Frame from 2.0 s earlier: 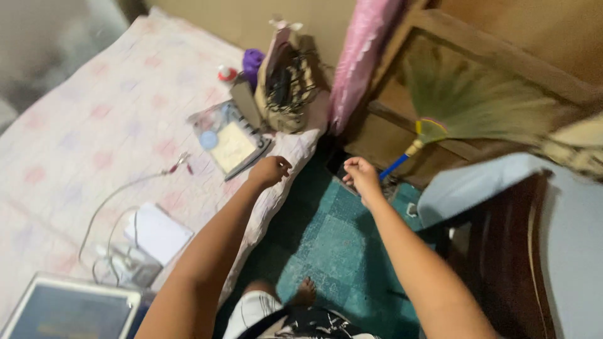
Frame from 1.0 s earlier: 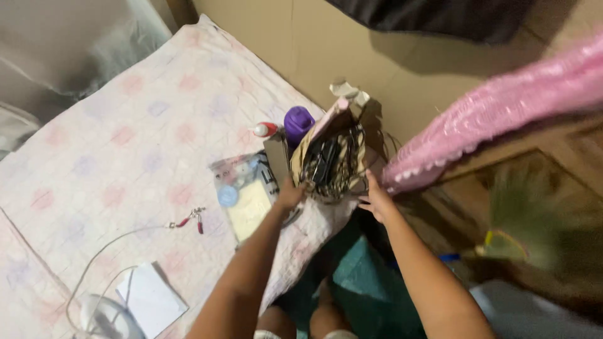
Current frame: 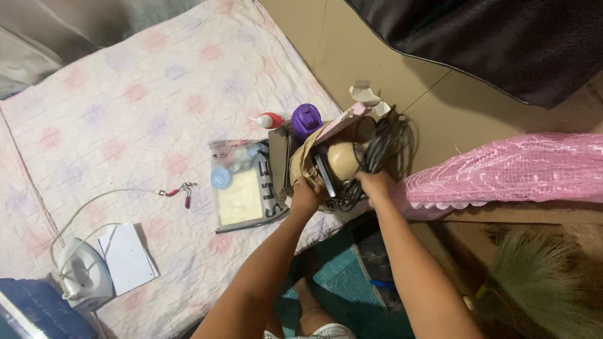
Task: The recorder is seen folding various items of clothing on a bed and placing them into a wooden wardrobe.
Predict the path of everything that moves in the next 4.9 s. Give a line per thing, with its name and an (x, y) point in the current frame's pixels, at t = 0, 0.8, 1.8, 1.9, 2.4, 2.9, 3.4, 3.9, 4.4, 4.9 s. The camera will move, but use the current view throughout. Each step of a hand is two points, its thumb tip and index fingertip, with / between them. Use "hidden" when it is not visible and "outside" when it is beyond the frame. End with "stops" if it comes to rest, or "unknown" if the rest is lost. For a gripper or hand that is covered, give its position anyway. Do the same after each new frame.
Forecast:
brown paper bag: (330, 165) (330, 177) (334, 182) (335, 186) (348, 189) stops
bundle of black cables: (382, 155) (340, 173) (345, 170) (347, 178) (349, 181) (349, 181) (349, 181) (349, 181) (349, 181) hidden
SHEIN plastic zip pouch: (245, 185) (245, 185) (245, 185) (245, 185) (245, 185) (262, 194) (268, 191) (267, 176) (250, 193) (304, 172)
left hand: (319, 183)/(307, 182) (316, 206)/(311, 208) (311, 184)/(306, 193) (311, 186)/(304, 195) (269, 194)/(273, 206) (231, 230)/(232, 233) (235, 229)/(226, 232) (226, 212)/(229, 218) (192, 165)/(201, 175) (204, 146)/(216, 160)
right hand: (355, 173)/(363, 169) (309, 189)/(317, 192) (337, 168)/(345, 145) (332, 173)/(348, 152) (300, 191)/(294, 190) (271, 222)/(267, 215) (269, 229)/(270, 227) (259, 235)/(264, 208) (234, 222)/(243, 209) (318, 223)/(307, 211)

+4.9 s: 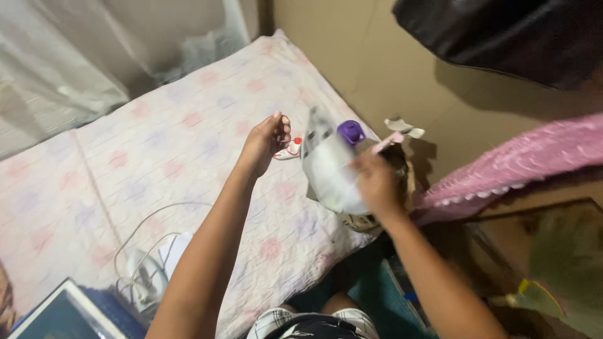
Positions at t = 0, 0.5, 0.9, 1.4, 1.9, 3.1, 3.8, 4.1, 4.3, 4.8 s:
brown paper bag: (382, 196) (358, 196) (355, 195) (356, 202) (356, 201) (374, 215) (359, 198) (360, 190) (372, 183) (376, 184)
SHEIN plastic zip pouch: (334, 169) (440, 157) (413, 145) (429, 155) (410, 170) (395, 172) (397, 168) (419, 154) (430, 141) (420, 146)
left hand: (281, 117)/(288, 128) (377, 209)/(365, 215) (376, 209)/(373, 214) (351, 165)/(340, 166) (350, 171)/(349, 171) (342, 172)/(339, 169) (353, 213)/(349, 208) (367, 180)/(362, 182) (382, 166)/(378, 178) (379, 174)/(361, 181)
right hand: (364, 174)/(356, 164) (481, 145)/(472, 141) (466, 154)/(463, 145) (472, 156)/(463, 146) (409, 182)/(426, 185) (383, 146)/(394, 134) (386, 148)/(387, 135) (412, 127)/(421, 118) (419, 114)/(428, 103) (412, 129)/(422, 107)

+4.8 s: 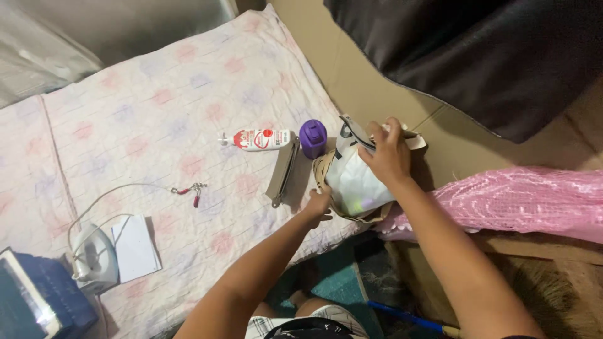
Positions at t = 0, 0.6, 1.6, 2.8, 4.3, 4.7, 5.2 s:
brown paper bag: (337, 190) (333, 188) (327, 190) (313, 201) (324, 201) (312, 191) (312, 191)
SHEIN plastic zip pouch: (360, 171) (353, 174) (341, 177) (334, 196) (345, 182) stops
left hand: (330, 187)/(315, 189) (327, 190)/(312, 190) (327, 203)/(321, 207) (307, 199)/(301, 198) (308, 161)/(306, 155) (265, 180)/(273, 173) (169, 247)/(176, 238)
right hand: (359, 147)/(371, 124) (364, 149)/(368, 137) (346, 174)/(370, 147) (342, 180)/(354, 167) (365, 132)/(373, 113) (287, 177)/(285, 173) (187, 229)/(184, 227)

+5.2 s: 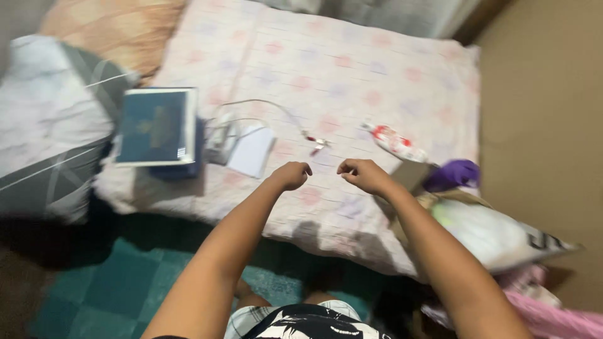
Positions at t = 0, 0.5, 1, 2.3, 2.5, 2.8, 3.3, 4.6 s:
blue Mia shoe box: (179, 162) (179, 162) (179, 162) (185, 123) (186, 127) (186, 116) (196, 125) (198, 98)
dark blue diploma folder with white border: (155, 127) (155, 127) (154, 115) (218, 114) (204, 116) (197, 120) (202, 142) (243, 160)
left hand: (303, 177)/(308, 174) (146, 176)/(154, 172) (129, 153)/(122, 143) (142, 112)/(145, 120) (138, 109)/(151, 123) (139, 100)/(161, 107) (159, 104)/(170, 115) (186, 106)/(174, 113)
right hand: (343, 176)/(339, 172) (225, 155)/(225, 157) (202, 142)/(210, 135) (203, 116)/(187, 118) (194, 116)/(181, 119) (185, 119)/(173, 124) (204, 127)/(206, 141) (248, 165)/(243, 180)

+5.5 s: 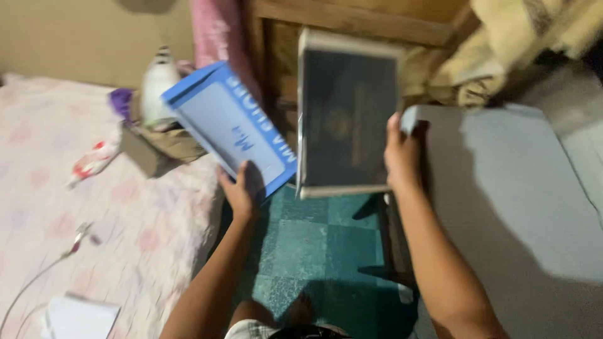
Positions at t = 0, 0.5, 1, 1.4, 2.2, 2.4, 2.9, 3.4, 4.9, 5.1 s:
blue Mia shoe box: (236, 132) (508, 25) outside (590, 38) outside outside outside (598, 75) outside outside
dark blue diploma folder with white border: (349, 115) (568, 94) (588, 140) outside outside outside (588, 163) (572, 149) outside outside
left hand: (243, 166)/(219, 164) (414, 85)/(412, 71) (487, 76)/(493, 34) (483, 106)/(473, 99) (538, 176)/(537, 158) (481, 153)/(484, 114) (474, 161)/(479, 126) (451, 162)/(465, 129) (479, 161)/(461, 153) (494, 153)/(485, 152)
right hand: (395, 116)/(394, 127) (577, 146)/(545, 167) outside/(576, 212) outside outside outside (565, 206)/(565, 218) (480, 199)/(533, 202) (514, 165)/(518, 170) (550, 165)/(567, 180)

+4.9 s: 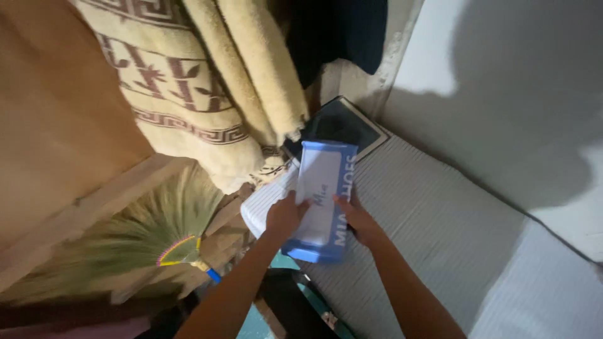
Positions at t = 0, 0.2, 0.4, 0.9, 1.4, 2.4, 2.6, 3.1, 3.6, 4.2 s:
blue Mia shoe box: (322, 201) (368, 176) (378, 147) (373, 121) (395, 117) (353, 111) (353, 111) (353, 111) (353, 111) (333, 94)
dark blue diploma folder with white border: (339, 132) (339, 132) (339, 132) (339, 132) (339, 132) (360, 140) (359, 139) (327, 145) (333, 141) (329, 133)
left hand: (310, 200)/(293, 196) (316, 181)/(311, 176) (310, 165)/(299, 163) (332, 169)/(318, 166) (333, 164)/(326, 158) (308, 177)/(303, 164) (309, 174)/(293, 162) (303, 167)/(284, 166) (305, 172)/(287, 163) (303, 181)/(290, 160)
right hand: (335, 195)/(344, 181) (359, 175)/(380, 163) (360, 154)/(376, 151) (356, 136)/(363, 138) (348, 156)/(361, 140) (339, 153)/(341, 153) (339, 163)/(339, 160) (320, 162)/(319, 158) (316, 166)/(327, 167) (317, 133)/(322, 116)

